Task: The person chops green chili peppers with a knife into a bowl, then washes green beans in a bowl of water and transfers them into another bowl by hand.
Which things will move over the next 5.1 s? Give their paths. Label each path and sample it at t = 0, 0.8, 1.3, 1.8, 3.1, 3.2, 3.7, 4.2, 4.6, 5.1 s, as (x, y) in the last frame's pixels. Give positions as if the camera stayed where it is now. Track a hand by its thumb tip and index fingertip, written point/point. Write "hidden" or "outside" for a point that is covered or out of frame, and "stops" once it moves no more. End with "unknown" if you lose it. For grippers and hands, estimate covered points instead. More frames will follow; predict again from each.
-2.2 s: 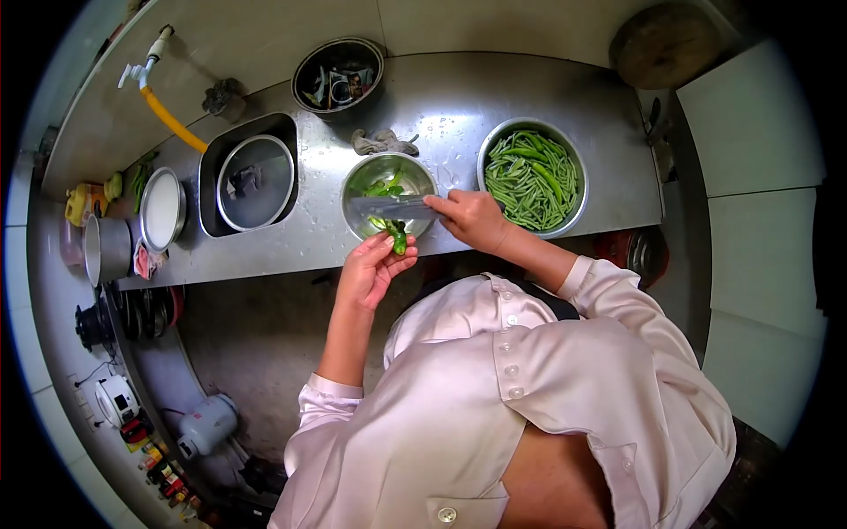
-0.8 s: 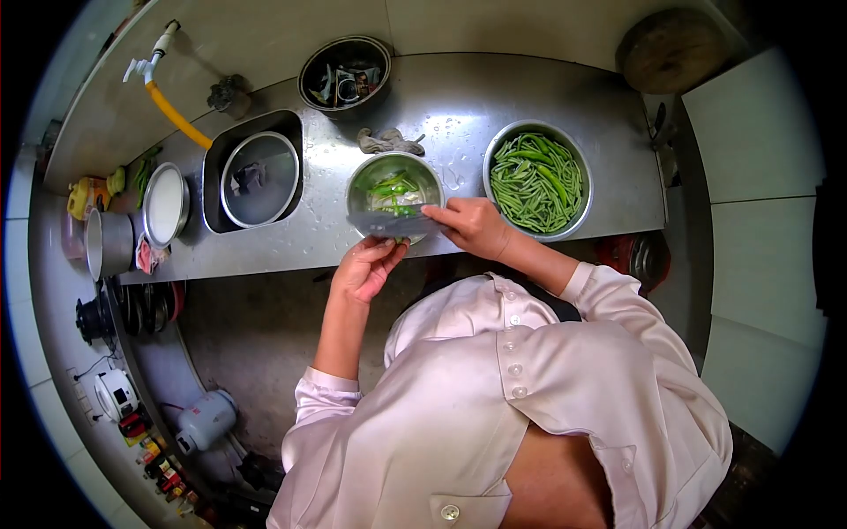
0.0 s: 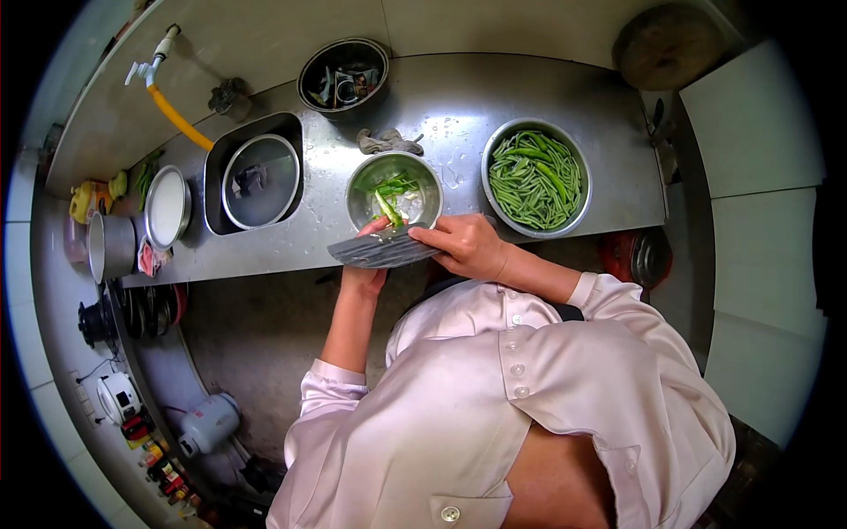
kitchen knife: (384, 249) (398, 232) (407, 201) (393, 247) (391, 240) (394, 237) (401, 217) (441, 177) (525, 165) (620, 191)
partly cut green chili pepper: (390, 216) (394, 214) (391, 222) (398, 223) (395, 222) (395, 220) (394, 231) (359, 177) hidden hidden
left hand: (380, 219)/(394, 217) (387, 234)/(389, 224) (388, 233)/(391, 221) (391, 226)/(392, 219) (380, 223)/(385, 219) (378, 223)/(384, 219) (381, 228)/(390, 220) (350, 185)/(356, 178) (379, 91)/(371, 79) (551, 171)/(555, 171)
right hand: (437, 251)/(416, 232) (447, 236)/(428, 220) (443, 215)/(432, 203) (444, 250)/(427, 234) (443, 245)/(423, 226) (443, 244)/(426, 226) (450, 228)/(435, 210) (470, 201)/(466, 189) (543, 203)/(545, 188) (620, 229)/(620, 224)

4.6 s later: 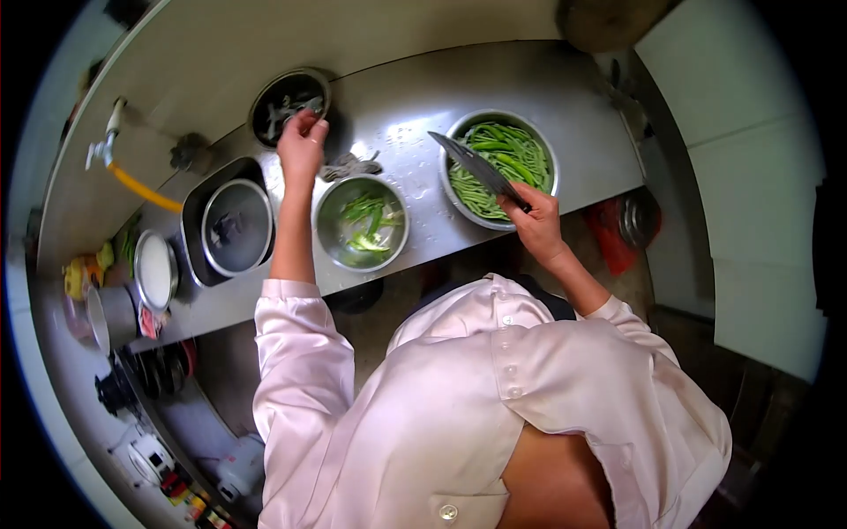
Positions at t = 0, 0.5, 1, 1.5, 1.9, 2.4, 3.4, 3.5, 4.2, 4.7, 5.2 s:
kitchen knife: (476, 165) (583, 169) (586, 173) (522, 162) (379, 253) (357, 272) (350, 274) (349, 278) (360, 233) (354, 281) (366, 226)
long green chili pepper: (520, 169) (528, 169) (536, 157) (462, 161) (384, 218) (358, 238) (357, 243) (361, 243) (356, 254) (363, 240) (359, 255)
left hand: (321, 122)/(312, 111) (511, 161)/(515, 159) (512, 151)/(515, 142) (463, 175)/(449, 150) (388, 240)/(389, 223) (357, 259)/(365, 247) (364, 267)/(364, 256) (357, 267)/(357, 255) (364, 262)/(355, 245) (345, 254)/(358, 241) (357, 265)/(352, 250)
right hand: (503, 200)/(502, 185) (590, 208)/(590, 202) (596, 212)/(597, 203) (544, 197)/(543, 182) (432, 250)/(413, 235) (410, 260)/(382, 250) (400, 264)/(376, 255) (400, 267)/(374, 258) (405, 240)/(392, 230) (406, 271)/(380, 261) (409, 227)/(397, 219)

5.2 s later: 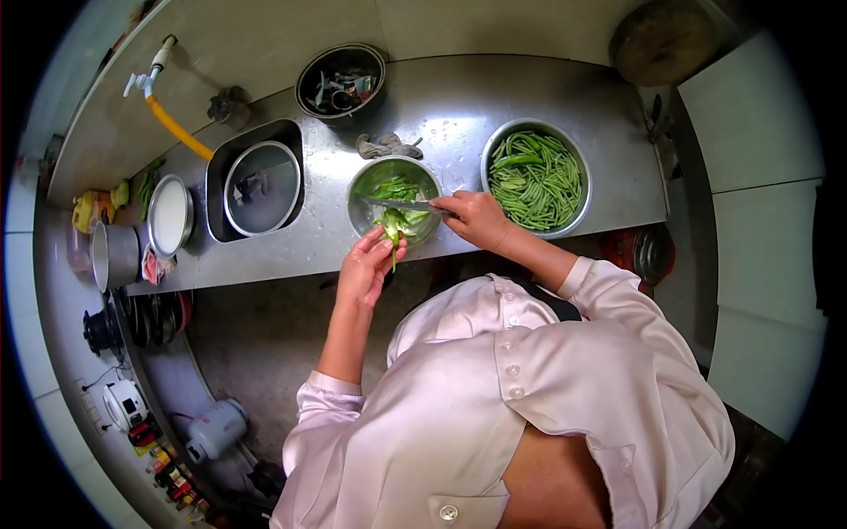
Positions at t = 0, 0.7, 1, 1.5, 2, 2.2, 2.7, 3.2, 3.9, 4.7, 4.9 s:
kitchen knife: (404, 205) (396, 225) (410, 195) (377, 245) (389, 242) (399, 206) (377, 245) (415, 197) (560, 179) (610, 196) (595, 185)
long green chili pepper: (516, 159) (516, 159) (516, 159) (516, 159) (516, 159) (516, 159) (516, 159) (516, 159) (516, 159) (546, 142) (534, 140)
left hand: (388, 242)/(384, 227) (393, 239)/(396, 231) (382, 238)/(385, 230) (386, 234)/(391, 231) (386, 232)/(390, 228) (383, 237)/(383, 234) (370, 233)/(378, 228) (379, 228)/(381, 220) (388, 88)/(376, 71) (531, 141)/(534, 140) (524, 151)/(537, 141)
right hand: (446, 214)/(436, 204) (435, 233)/(424, 219) (438, 214)/(432, 206) (430, 248)/(409, 230) (435, 237)/(420, 226) (441, 220)/(431, 207) (426, 246)/(410, 231) (447, 214)/(440, 203) (571, 214)/(574, 207) (615, 230)/(618, 223) (605, 221)/(609, 213)

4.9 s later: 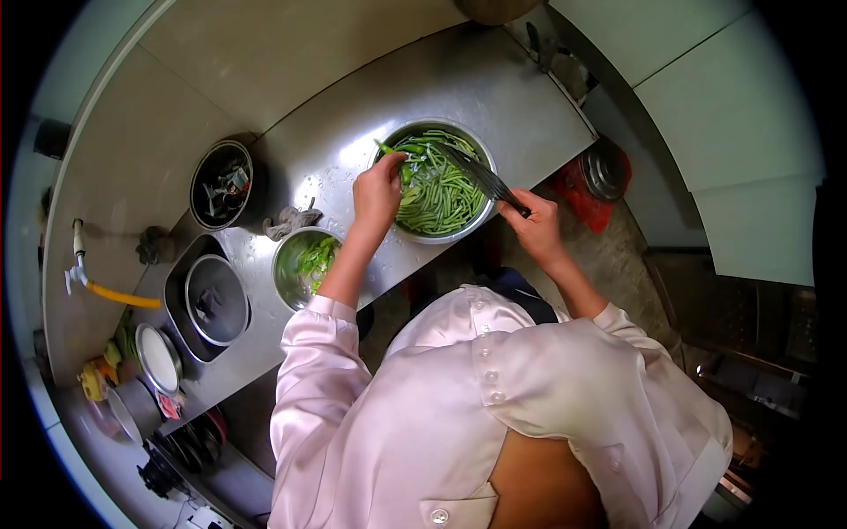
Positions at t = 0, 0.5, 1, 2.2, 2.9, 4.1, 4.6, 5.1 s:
kitchen knife: (475, 172) (386, 218) (314, 330) (305, 330) (309, 291) (311, 280) (303, 331) (312, 301)
long green chili pepper: (396, 159) (367, 217) (313, 288) (313, 288) (309, 307) (312, 303) (314, 292) (319, 307)
left hand: (393, 173)/(402, 156) (378, 238)/(363, 217) (310, 307)/(315, 294) (308, 309)/(309, 298) (308, 317)/(309, 306) (313, 317)/(313, 310) (307, 309)/(311, 301) (311, 309)/(312, 302)
right hand: (502, 203)/(504, 192) (427, 231)/(416, 217) (359, 305)/(330, 305) (344, 313)/(321, 310) (351, 284)/(337, 278) (350, 278)/(337, 270) (345, 312)/(320, 309) (354, 286)/(333, 284)

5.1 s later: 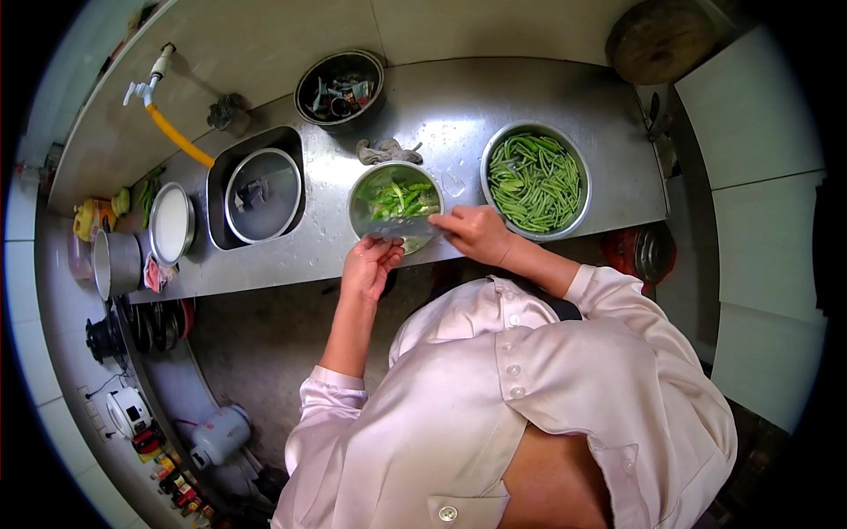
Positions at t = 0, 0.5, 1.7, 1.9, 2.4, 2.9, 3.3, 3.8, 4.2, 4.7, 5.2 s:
kitchen knife: (401, 227) (467, 193) (587, 192) (587, 190) (589, 195) (593, 200) (579, 197) (508, 199) (421, 233) (397, 253) (409, 220)
small green pepper piece: hidden hidden (508, 160) (451, 158) hidden hidden hidden hidden hidden hidden hidden
short green chili pepper: hidden hidden hidden hidden hidden (511, 189) (515, 193) (472, 189) (422, 206) (403, 218) (405, 237)
left hand: (387, 237)/(389, 232) (340, 109)/(322, 102) (512, 168)/(499, 162) (456, 169)/(447, 159) (504, 183)/(500, 179) (508, 188)/(498, 195) (509, 190)/(513, 198) (464, 201)/(470, 194) (414, 216)/(417, 211) (386, 232)/(394, 228) (401, 241)/(403, 238)
right hand: (449, 233)/(434, 220) (503, 216)/(498, 204) (600, 227)/(604, 220) (600, 227)/(604, 220) (602, 231)/(605, 224) (605, 235)/(609, 226) (593, 232)/(596, 221) (536, 223)/(535, 210) (470, 242)/(460, 225) (453, 251)/(433, 235) (454, 231)/(443, 218)

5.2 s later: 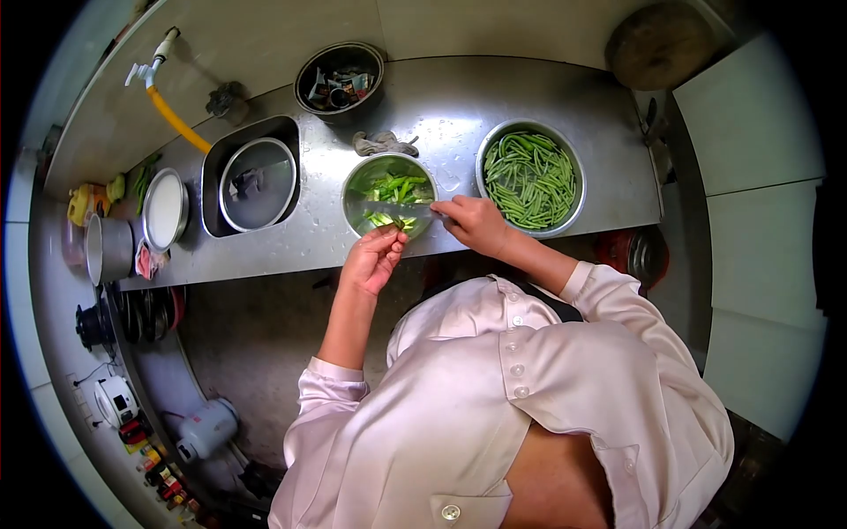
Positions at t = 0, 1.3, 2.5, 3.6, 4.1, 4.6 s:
kitchen knife: (402, 209) (558, 185) (601, 193) (449, 221) (411, 219) (399, 216)
curved green chili pepper: hidden hidden (544, 148) (461, 188) (403, 240) (383, 229)
left hand: (393, 230)/(395, 227) (401, 209)/(394, 189) (552, 164)/(547, 167) (452, 213)/(457, 198) (399, 249)/(401, 235) (379, 230)/(380, 220)
right hand: (448, 222)/(437, 208) (571, 217)/(576, 206) (610, 227)/(613, 221) (499, 235)/(488, 212) (457, 225)/(445, 212) (439, 227)/(432, 214)

